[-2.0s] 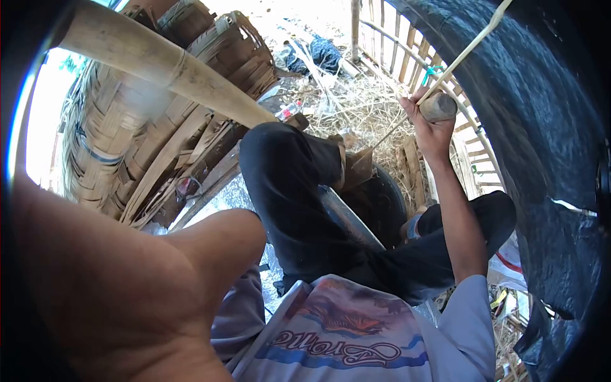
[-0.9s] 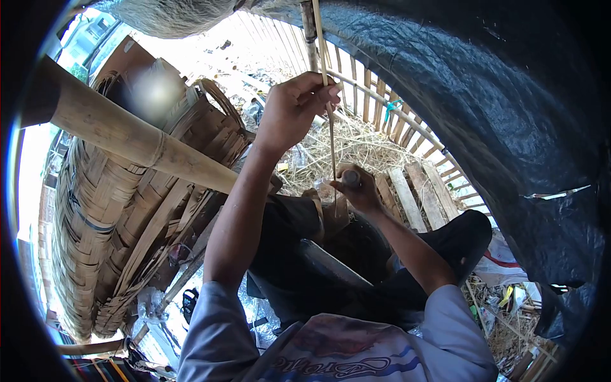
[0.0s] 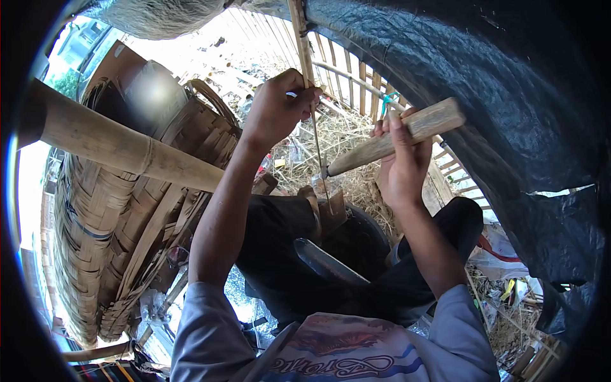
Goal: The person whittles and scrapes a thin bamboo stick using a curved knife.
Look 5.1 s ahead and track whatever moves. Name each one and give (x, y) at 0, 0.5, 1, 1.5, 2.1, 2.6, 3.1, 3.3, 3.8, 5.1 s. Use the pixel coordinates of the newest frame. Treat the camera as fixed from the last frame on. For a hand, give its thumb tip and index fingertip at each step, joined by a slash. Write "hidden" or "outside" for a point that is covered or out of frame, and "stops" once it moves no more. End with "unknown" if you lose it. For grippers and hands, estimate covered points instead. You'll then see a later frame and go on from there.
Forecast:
thin bamboo stick: (309, 91) (297, 99) (280, 109) (267, 127) (257, 121) (274, 116) (268, 126) (244, 135) (250, 130) (311, 68)
curved knife with wooden handle: (387, 144) (394, 146) (356, 193) (358, 208) (347, 200) (346, 212) (352, 200) (352, 197) (351, 200) (408, 198)
left hand: (316, 93)/(307, 97) (308, 94)/(295, 103) (289, 101)/(280, 107) (267, 116)/(266, 117) (261, 110)/(250, 118) (277, 105)/(266, 103) (269, 113)/(260, 113) (251, 121)/(247, 123) (253, 120)/(249, 120) (328, 174)/(322, 173)
right hand: (397, 120)/(403, 111) (418, 135)/(425, 122) (350, 185)/(357, 186) (349, 198)/(353, 201) (350, 188)/(354, 189) (340, 204)/(344, 202) (340, 200)/(342, 201) (342, 196)/(343, 194) (338, 201)/(339, 197) (416, 196)/(418, 190)

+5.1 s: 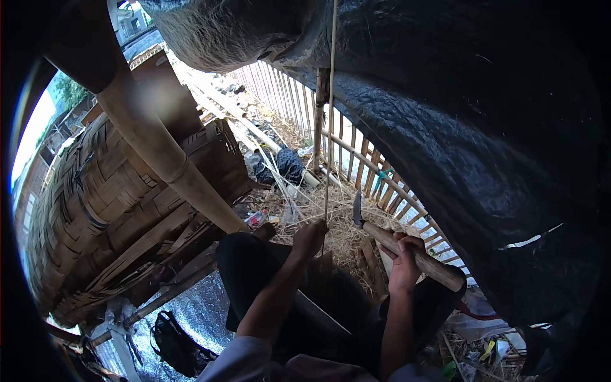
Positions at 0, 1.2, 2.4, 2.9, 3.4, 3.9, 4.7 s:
thin bamboo stick: (330, 138) (294, 182) (300, 193) (309, 200) (308, 194) (312, 193) (321, 193)
curved knife with wooden handle: (396, 245) (379, 245) (350, 242) (358, 232) (354, 214) (358, 224) (364, 212)
left hand: (329, 228)/(323, 227) (298, 201)/(301, 197) (300, 208)/(302, 213) (309, 214)/(311, 218) (308, 205)/(311, 211) (312, 206)/(313, 209) (320, 211)/(322, 216)
right hand: (402, 244)/(404, 240) (382, 269)/(394, 261) (345, 258)/(349, 257) (351, 250)/(355, 248) (353, 227)/(355, 223) (349, 235)/(352, 232) (359, 218)/(362, 218)

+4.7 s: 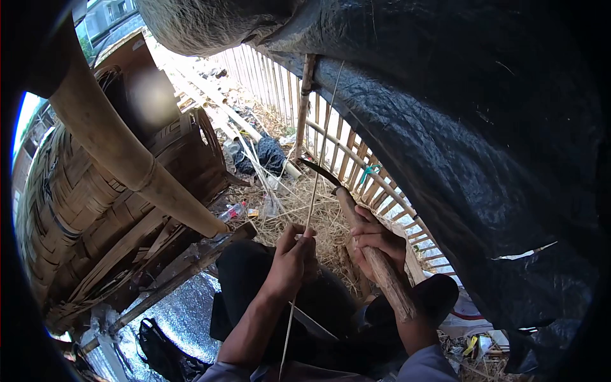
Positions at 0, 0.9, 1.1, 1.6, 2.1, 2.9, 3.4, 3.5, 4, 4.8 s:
curved knife with wooden handle: (363, 234) (367, 215) (361, 222) (369, 207) (372, 217) (377, 219) (375, 208) (382, 214) (391, 206) (392, 197)
left hand: (310, 230)/(312, 235) (311, 233)/(315, 238) (307, 234)/(312, 237) (314, 243)/(317, 243) (306, 234)/(307, 241) (308, 233)/(308, 242) (313, 236)/(315, 244) (310, 236)/(313, 242) (313, 235)/(315, 242) (315, 233)/(314, 245)
right hand: (356, 240)/(361, 241) (356, 220)/(362, 218) (351, 226)/(357, 225) (358, 214)/(362, 210) (361, 226)/(367, 223) (366, 225)/(371, 224) (362, 208)/(367, 206) (368, 218)/(374, 215) (376, 209)/(383, 206) (380, 201)/(386, 197)

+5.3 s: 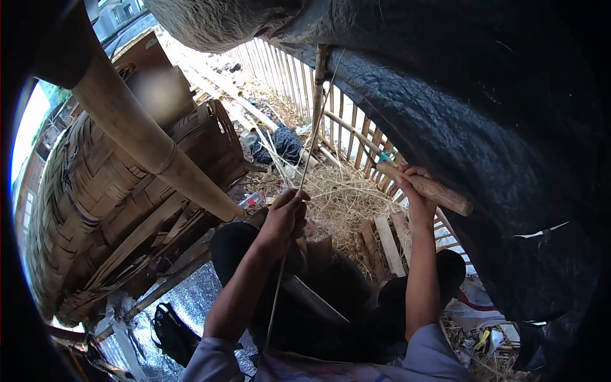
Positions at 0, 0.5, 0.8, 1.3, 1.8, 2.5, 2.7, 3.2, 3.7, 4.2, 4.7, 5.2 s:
thin bamboo stick: (302, 185) (269, 187) (295, 244) (320, 232) (335, 226) (348, 222) (358, 220) (334, 223) (331, 227) (347, 228) (343, 227) (344, 239)
curved knife with wooden handle: (412, 180) (385, 211) (356, 231) (338, 234) (362, 223) (378, 220) (385, 217) (401, 210) (425, 259) (392, 268) (376, 286) (369, 272)
left hand: (300, 191)/(307, 198) (270, 190)/(275, 198) (275, 294)/(281, 300) (304, 297)/(311, 303) (319, 268)/(323, 276) (326, 268)/(328, 276) (329, 270)/(330, 277) (318, 270)/(321, 275) (324, 250)/(331, 256) (338, 248)/(339, 260) (335, 244)/(336, 255) (338, 248)/(340, 258)
right hand: (400, 179)/(407, 174) (365, 212)/(372, 213) (336, 238)/(340, 235) (314, 245)/(319, 246) (342, 232)/(342, 216) (356, 225)/(356, 227) (362, 218)/(363, 220) (381, 208)/(389, 215) (453, 276)/(444, 261) (374, 293)/(384, 280) (362, 316)/(368, 308) (348, 294)/(356, 288)

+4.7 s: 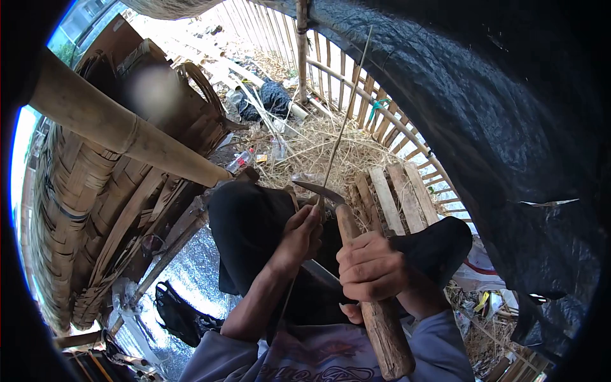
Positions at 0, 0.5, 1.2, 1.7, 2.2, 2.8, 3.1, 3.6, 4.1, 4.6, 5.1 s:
thin bamboo stick: (325, 185) (328, 199) (325, 190) (324, 197) (324, 187) (327, 184) (326, 184) (330, 190) (325, 186) stops
curved knife with wooden handle: (361, 263) (354, 242) (352, 259) (353, 240) (350, 259) (364, 248) (367, 252) (376, 233) (363, 251) (352, 242) (351, 250)
right hand: (344, 300)/(351, 290) (329, 270)/(338, 263) (329, 295)/(337, 286) (328, 283)/(336, 269) (333, 293)/(338, 284) (344, 278)/(350, 272) (348, 283)/(356, 272) (351, 264)/(359, 249) (339, 295)/(348, 279) (329, 281)/(336, 268) (328, 285)/(335, 272)

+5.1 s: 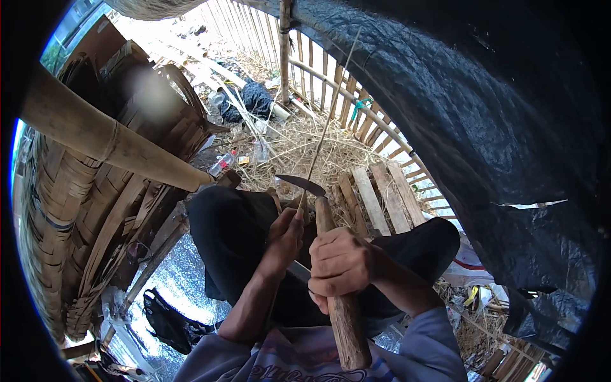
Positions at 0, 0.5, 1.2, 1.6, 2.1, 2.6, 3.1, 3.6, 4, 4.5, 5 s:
thin bamboo stick: (305, 191) (311, 192) (308, 192) (315, 198) (311, 196) (313, 196) (310, 196) (311, 195) (312, 192) (314, 193) (318, 197)
curved knife with wooden handle: (332, 256) (335, 243) (338, 255) (345, 234) (339, 255) (343, 248) (344, 235) (338, 233) (353, 233) (350, 251) (360, 234)
right hand: (311, 291)/(317, 278) (313, 281)/(318, 268) (315, 297)/(320, 282) (322, 265)/(326, 253) (317, 290)/(323, 278) (318, 288)/(325, 274) (322, 270)/(327, 255) (318, 269)/(321, 257) (332, 269)/(336, 254) (328, 285)/(335, 273) (337, 271)/(343, 258)

